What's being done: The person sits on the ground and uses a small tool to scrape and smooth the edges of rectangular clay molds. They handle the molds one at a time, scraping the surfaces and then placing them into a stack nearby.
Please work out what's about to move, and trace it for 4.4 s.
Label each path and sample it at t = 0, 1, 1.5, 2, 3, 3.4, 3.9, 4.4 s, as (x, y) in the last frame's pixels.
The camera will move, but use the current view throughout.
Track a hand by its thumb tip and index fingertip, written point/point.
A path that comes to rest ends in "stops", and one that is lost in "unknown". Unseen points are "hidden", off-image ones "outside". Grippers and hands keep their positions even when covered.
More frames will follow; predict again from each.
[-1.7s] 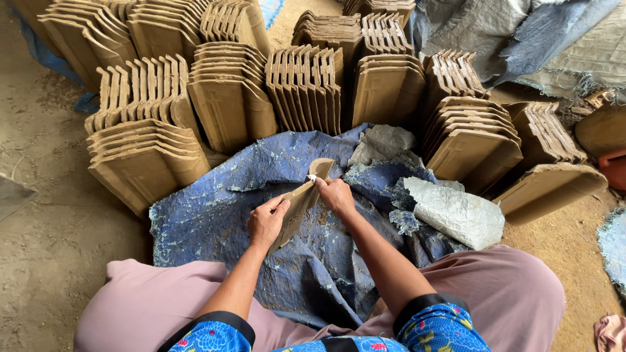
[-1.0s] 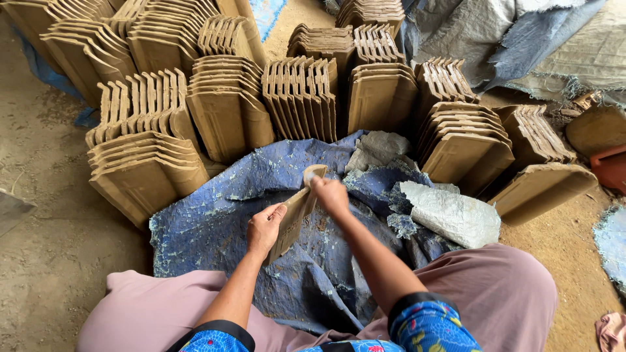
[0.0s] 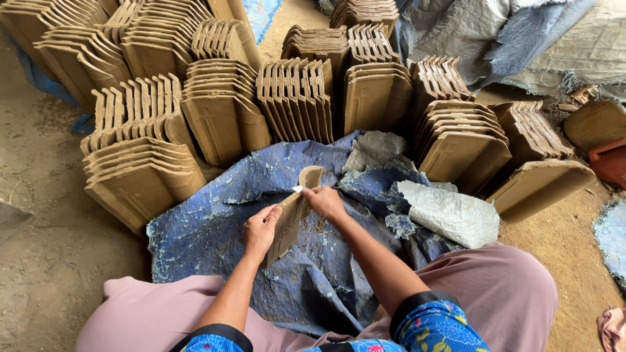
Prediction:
clay roof tile: (291, 217) (286, 221) (282, 224) (286, 221) (160, 236) outside outside outside
small scraping knife: (302, 190) (316, 193) (323, 194) hidden hidden (173, 245) (93, 301) (87, 306)
left hand: (278, 207)/(277, 205) (239, 194)/(228, 190) (253, 227)/(252, 229) (277, 226)/(270, 210) (143, 240)/(140, 221) outside outside outside
right hand: (301, 195)/(301, 202) (335, 190)/(331, 201) (318, 207)/(319, 209) (297, 202)/(314, 207) (247, 192)/(244, 186) (170, 264)/(163, 256) (96, 319)/(98, 308) (88, 328)/(93, 318)

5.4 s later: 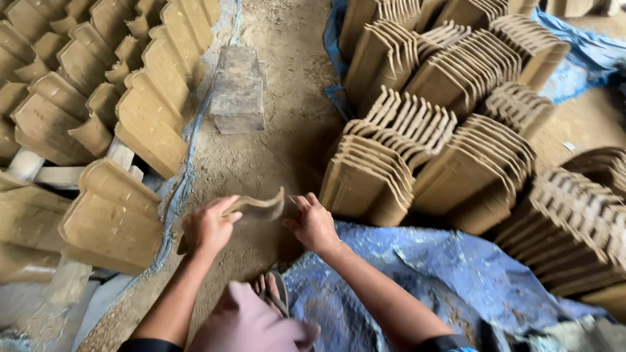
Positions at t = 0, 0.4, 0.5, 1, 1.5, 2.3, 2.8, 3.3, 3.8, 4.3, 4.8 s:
clay roof tile: (251, 207) (260, 188) (263, 186) (251, 201) (257, 194) (252, 190) (228, 182) (225, 177) (217, 170) stops
clay roof tile: (364, 194) (364, 194) (364, 194) (364, 194) (364, 194) (364, 194) (364, 194) (364, 194) (364, 194) (355, 191) (359, 205)
small scraping knife: (293, 200) (315, 185) (317, 186) (312, 173) (290, 169) (312, 172) (290, 169) (330, 190) (372, 212) (417, 236) (432, 245)
left hand: (239, 214)/(237, 198) (255, 180)/(257, 167) (261, 173)/(260, 165) (213, 124)/(209, 127) (207, 116)/(206, 121) (192, 189)/(187, 183) (201, 183)/(195, 188) (188, 173)/(181, 175) (277, 153)/(283, 138) (334, 177)/(327, 156) (330, 166)/(330, 167)
right hand: (287, 223)/(290, 203) (274, 185)/(280, 181) (277, 183)/(282, 178) (273, 172)/(282, 174) (276, 168)/(277, 168) (279, 172)/(282, 169) (252, 161)/(261, 159) (252, 163)/(252, 149) (379, 200)/(384, 200) (379, 199)/(387, 199) (396, 211)/(398, 210)

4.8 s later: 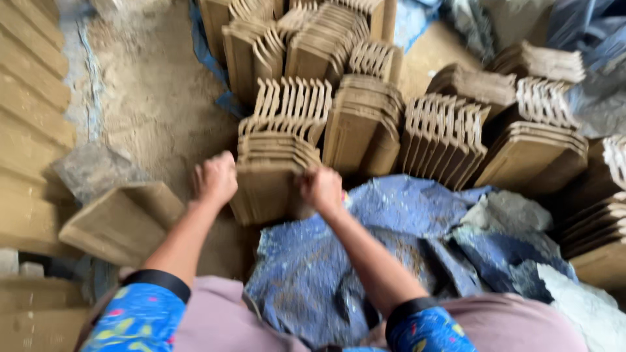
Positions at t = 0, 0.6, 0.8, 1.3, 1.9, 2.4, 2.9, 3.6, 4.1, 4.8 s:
clay roof tile: (270, 193) (316, 210) (325, 234) (334, 234) (337, 238) (340, 237) (344, 240) (338, 237) (333, 237) (339, 231)
small scraping knife: (344, 198) (402, 209) (397, 235) (332, 229) (343, 215) (363, 205) (356, 207) (345, 210) (332, 212) (362, 211)
left hand: (229, 169)/(230, 170) (282, 201)/(274, 193) (299, 226)/(294, 219) (321, 229)/(318, 212) (325, 233)/(321, 213) (330, 234)/(327, 213) (338, 232)/(333, 212) (330, 227)/(325, 209) (322, 223)/(321, 207) (318, 222)/(319, 207)
right hand: (304, 183)/(307, 182) (348, 177)/(361, 176) (354, 206)/(360, 204) (332, 235)/(338, 235) (350, 224)/(349, 222) (364, 213)/(362, 211) (368, 203)/(366, 206) (347, 208)/(337, 225) (335, 209)/(330, 228) (318, 224)/(322, 243)

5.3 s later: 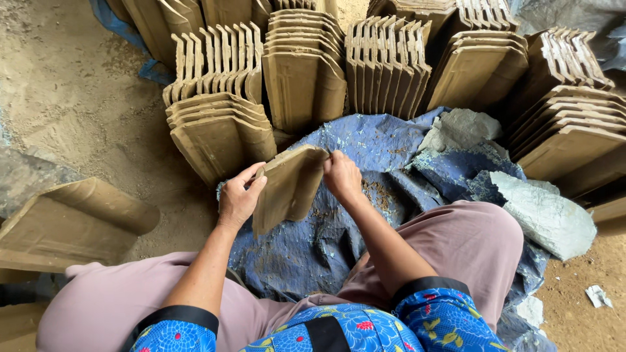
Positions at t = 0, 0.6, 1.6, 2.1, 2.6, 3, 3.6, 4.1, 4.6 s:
clay roof tile: (290, 188) (279, 205) (273, 211) (275, 208) (263, 197) (261, 196) (265, 198) (263, 199) (255, 197)
small scraping knife: (331, 156) (310, 187) (326, 173) (304, 183) (324, 199) (338, 210) (322, 198) (331, 201) (340, 205)
left hand: (265, 179)/(264, 163) (286, 192)/(274, 188) (286, 202)/(275, 185) (281, 208)/(274, 188) (242, 189)/(251, 184) (234, 191)/(244, 185) (228, 191)/(234, 185) (228, 192)/(234, 187) (218, 192)/(224, 184)
right hand: (327, 162)/(331, 168) (313, 200)/(311, 196) (277, 185)/(293, 186) (303, 177)/(316, 183) (301, 189)/(303, 193) (306, 197)/(305, 197) (328, 202)/(328, 205) (330, 204)/(335, 205) (307, 195)/(309, 198)

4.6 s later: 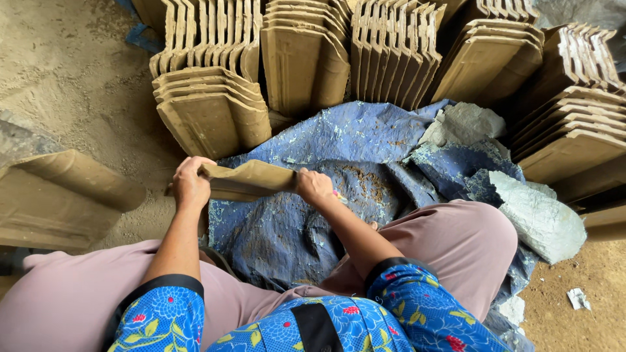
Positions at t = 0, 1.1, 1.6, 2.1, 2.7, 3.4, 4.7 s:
clay roof tile: (246, 181) (246, 177) (248, 177) (247, 175) (249, 174) (259, 179) (281, 180)
small scraping knife: (335, 194) (303, 183) (301, 185) (301, 181) (299, 180) (310, 192) (334, 196)
left hand: (208, 173)/(214, 166) (233, 179)/(199, 171) (233, 176)/(198, 171) (233, 172)/(200, 170) (239, 170)/(205, 167) (256, 180)/(221, 168) (264, 193)/(274, 178)
right hand: (302, 182)/(304, 185) (304, 168)/(297, 182) (304, 170)/(295, 182) (303, 167)/(294, 181) (303, 166)/(293, 181) (317, 176)/(306, 188) (289, 175)/(290, 174)

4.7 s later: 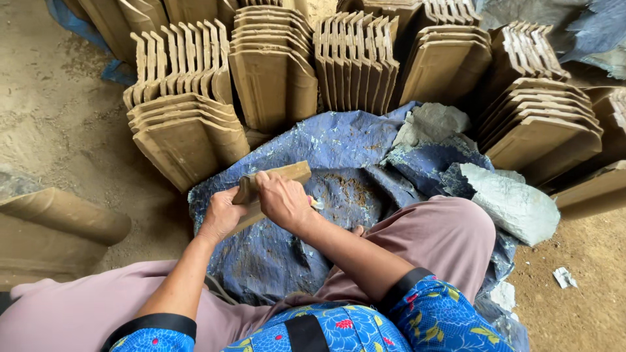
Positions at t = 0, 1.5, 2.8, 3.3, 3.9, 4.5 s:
clay roof tile: (259, 194) (247, 195) (223, 201) (218, 204) (249, 197) (262, 195)
small scraping knife: (311, 202) (306, 178) (285, 183) (285, 180) (229, 192) (282, 171)
left hand: (244, 207)/(253, 192) (222, 196)/(216, 188) (172, 188)/(149, 209) (165, 190)/(146, 214) (203, 215)/(209, 214) (252, 202)/(249, 188)
right hand: (265, 187)/(266, 186) (309, 181)/(309, 186) (282, 190)/(283, 194) (276, 194)/(280, 187) (243, 195)/(244, 193) (278, 175)/(282, 176)

